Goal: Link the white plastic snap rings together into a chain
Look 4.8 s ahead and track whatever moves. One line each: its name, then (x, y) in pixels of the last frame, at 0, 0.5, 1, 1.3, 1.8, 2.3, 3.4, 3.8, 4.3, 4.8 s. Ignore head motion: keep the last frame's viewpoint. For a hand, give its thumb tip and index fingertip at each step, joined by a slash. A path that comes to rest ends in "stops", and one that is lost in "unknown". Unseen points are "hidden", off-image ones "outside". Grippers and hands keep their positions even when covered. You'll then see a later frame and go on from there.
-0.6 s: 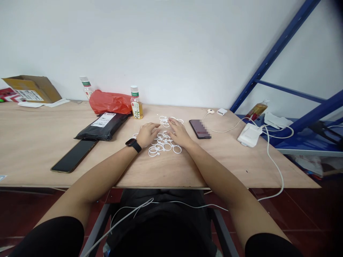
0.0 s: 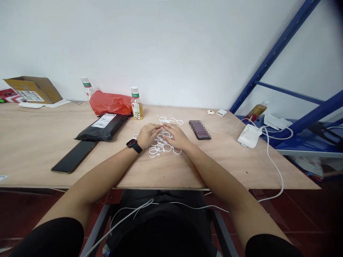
white plastic snap ring: (180, 122) (178, 123) (177, 128) (176, 127) (163, 128) (162, 129) hidden hidden hidden hidden
white plastic snap ring: hidden hidden hidden hidden hidden hidden (164, 123) (164, 124) (163, 130) (163, 130)
left hand: (162, 129)/(163, 127) (160, 128)/(160, 130) (164, 133)/(164, 133) (165, 137)/(165, 137) (163, 131)/(163, 129) (162, 130)/(162, 130) (163, 134)/(163, 134) (162, 133)/(162, 132) stops
right hand: (164, 136)/(160, 125) (176, 123)/(176, 119) (177, 129)/(177, 126) (177, 127)/(176, 128) (164, 130)/(162, 130) (164, 130)/(162, 130) (169, 126)/(165, 121) (169, 126)/(167, 123) (165, 132)/(162, 130) (164, 132)/(163, 131)

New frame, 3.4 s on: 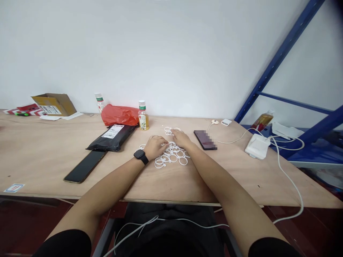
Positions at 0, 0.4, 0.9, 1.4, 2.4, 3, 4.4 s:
white plastic snap ring: (169, 133) (169, 134) (169, 140) (169, 140) (170, 139) hidden hidden
right hand: (174, 136)/(170, 131) (174, 136)/(172, 133) (170, 143)/(168, 140) (170, 142)/(169, 141) (172, 139)/(170, 138) (177, 140)/(174, 139) (167, 141)/(167, 140)

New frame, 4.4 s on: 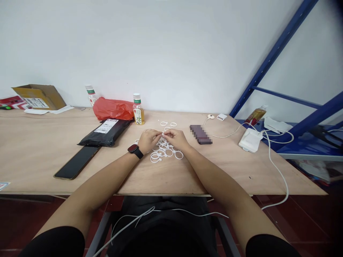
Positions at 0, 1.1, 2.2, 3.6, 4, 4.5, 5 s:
right hand: (163, 135)/(163, 135) (175, 132)/(171, 128) (171, 134)/(171, 132) (171, 135)/(169, 133) (163, 134)/(163, 129) (163, 134)/(164, 131) (162, 135)/(163, 135)

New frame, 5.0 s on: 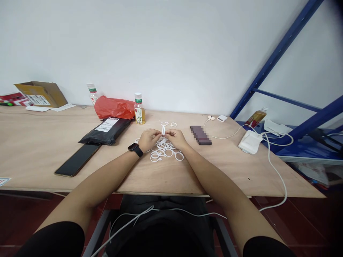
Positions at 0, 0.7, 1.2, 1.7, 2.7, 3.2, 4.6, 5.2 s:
white plastic snap ring: (174, 124) (174, 124) (174, 124) (174, 124) (174, 125) (164, 131) (161, 132) hidden
right hand: (163, 135)/(163, 135) (164, 137)/(164, 137) (164, 136)/(164, 136) (164, 135)/(163, 136) (175, 129)/(171, 124) (166, 130)/(163, 128) (167, 129)/(163, 128) (165, 131)/(163, 128)

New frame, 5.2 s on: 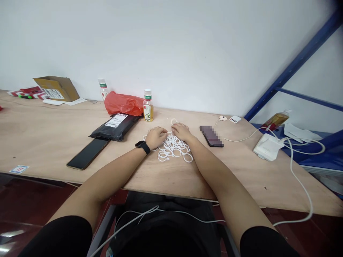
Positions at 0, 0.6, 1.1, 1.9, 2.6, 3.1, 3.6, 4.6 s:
white plastic snap ring: (174, 122) (173, 123) (173, 130) (174, 132) (173, 135) (173, 134) hidden hidden
left hand: (168, 133)/(167, 133) (168, 132)/(168, 130) (172, 132)/(172, 131) (173, 135)/(173, 135) (174, 136)/(173, 136) (173, 134)/(173, 134) (167, 132)/(163, 131) (168, 133)/(166, 131)
right hand: (173, 129)/(171, 126) (174, 121)/(174, 120) (176, 133)/(175, 131) (174, 135)/(173, 134) (176, 135)/(174, 134) (174, 134)/(172, 132) (173, 142)/(173, 133) (173, 143)/(170, 136)

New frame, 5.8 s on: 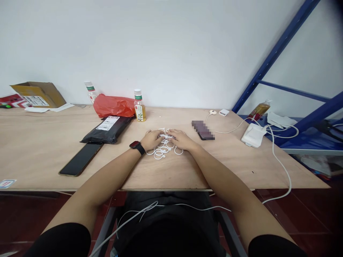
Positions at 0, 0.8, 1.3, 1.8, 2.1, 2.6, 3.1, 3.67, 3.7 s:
white plastic snap ring: hidden (166, 132) (166, 133) (168, 134) (168, 135) (169, 135) (169, 132) (182, 127) (182, 127)
right hand: (169, 138)/(165, 132) (167, 133)/(165, 136) (168, 135)/(165, 136) (169, 136)/(166, 138) (169, 136)/(167, 138) (170, 136)/(168, 139) (172, 132)/(171, 136) (185, 124)/(185, 125) (185, 124)/(185, 124)

